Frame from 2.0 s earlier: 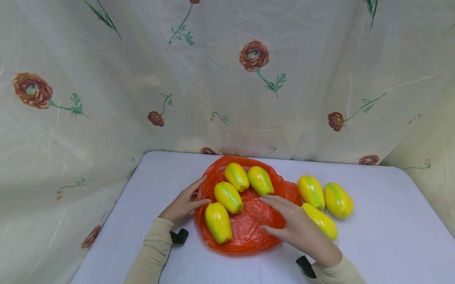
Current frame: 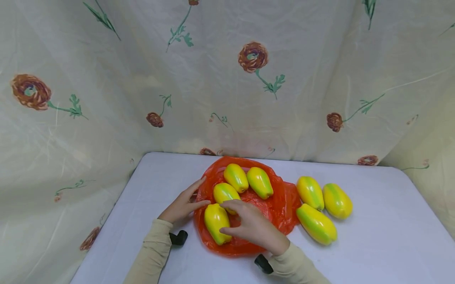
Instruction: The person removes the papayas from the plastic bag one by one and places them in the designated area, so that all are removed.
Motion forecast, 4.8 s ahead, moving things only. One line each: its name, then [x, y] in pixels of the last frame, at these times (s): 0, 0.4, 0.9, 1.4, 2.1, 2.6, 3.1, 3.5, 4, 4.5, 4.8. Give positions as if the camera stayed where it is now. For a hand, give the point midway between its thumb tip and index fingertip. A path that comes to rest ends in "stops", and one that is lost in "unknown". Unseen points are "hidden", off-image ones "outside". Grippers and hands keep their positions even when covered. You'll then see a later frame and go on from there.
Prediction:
yellow-green papaya: [218, 224] [217, 224] [217, 224] [218, 225] [217, 226] [219, 224] [226, 222] [232, 219] [241, 216] [256, 213] [264, 212]
right hand: [225, 213] [221, 215] [219, 215] [220, 216] [220, 217] [221, 217] [228, 214] [234, 212] [243, 209] [256, 206] [264, 205]

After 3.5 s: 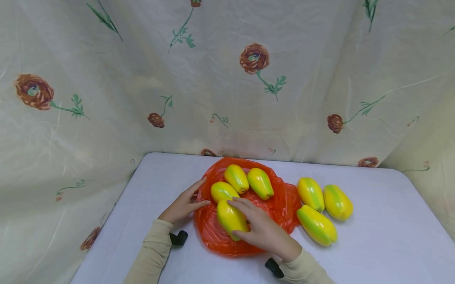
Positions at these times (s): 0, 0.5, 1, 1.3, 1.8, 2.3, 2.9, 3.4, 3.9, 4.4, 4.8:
yellow-green papaya: [232, 219] [242, 216] [256, 213] [264, 212] [276, 211] [289, 209] [307, 207] [325, 208] [335, 211] [345, 218] [350, 221]
right hand: [234, 212] [243, 209] [257, 207] [265, 206] [275, 205] [288, 203] [305, 201] [321, 203] [330, 207] [341, 211] [346, 214]

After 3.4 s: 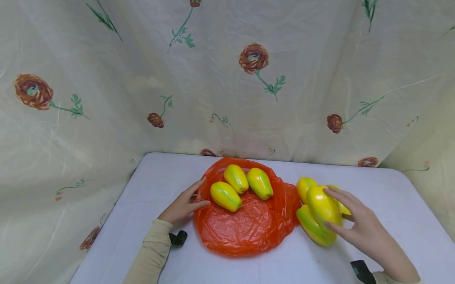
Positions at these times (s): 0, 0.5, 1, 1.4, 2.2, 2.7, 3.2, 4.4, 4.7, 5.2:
yellow-green papaya: [324, 208] [335, 211] [345, 218] [350, 220] [345, 227] [340, 231] stops
right hand: [320, 203] [330, 207] [340, 211] [345, 214] [338, 221] [333, 224] [330, 225] [332, 222] [331, 220] [321, 215]

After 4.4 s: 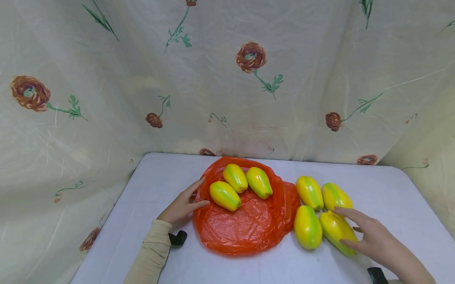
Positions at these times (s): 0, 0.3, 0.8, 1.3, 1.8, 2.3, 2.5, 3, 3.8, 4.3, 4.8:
right hand: [332, 220] [330, 218] [320, 213] [302, 208] [286, 202] [269, 199] [263, 198] [250, 195] [237, 192] [231, 193] [228, 194]

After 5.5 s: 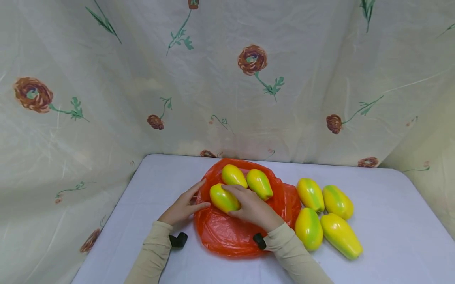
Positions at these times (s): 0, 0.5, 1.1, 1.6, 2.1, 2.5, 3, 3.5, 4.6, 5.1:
yellow-green papaya: [225, 199] [229, 198] [232, 198] [241, 197] [253, 194] [264, 194] [279, 195] [295, 198] [337, 201] [352, 206]
right hand: [230, 196] [233, 195] [238, 196] [247, 194] [259, 192] [268, 192] [282, 194] [298, 196] [337, 199] [352, 205]

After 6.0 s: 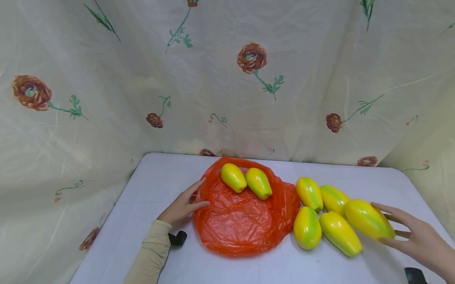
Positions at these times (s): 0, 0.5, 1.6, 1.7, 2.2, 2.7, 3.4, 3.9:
yellow-green papaya: [369, 220] [374, 230] [370, 236] [370, 236] [370, 241] stops
right hand: [369, 217] [373, 226] [368, 228] [368, 227] [368, 221] [362, 208] [341, 200] [317, 192]

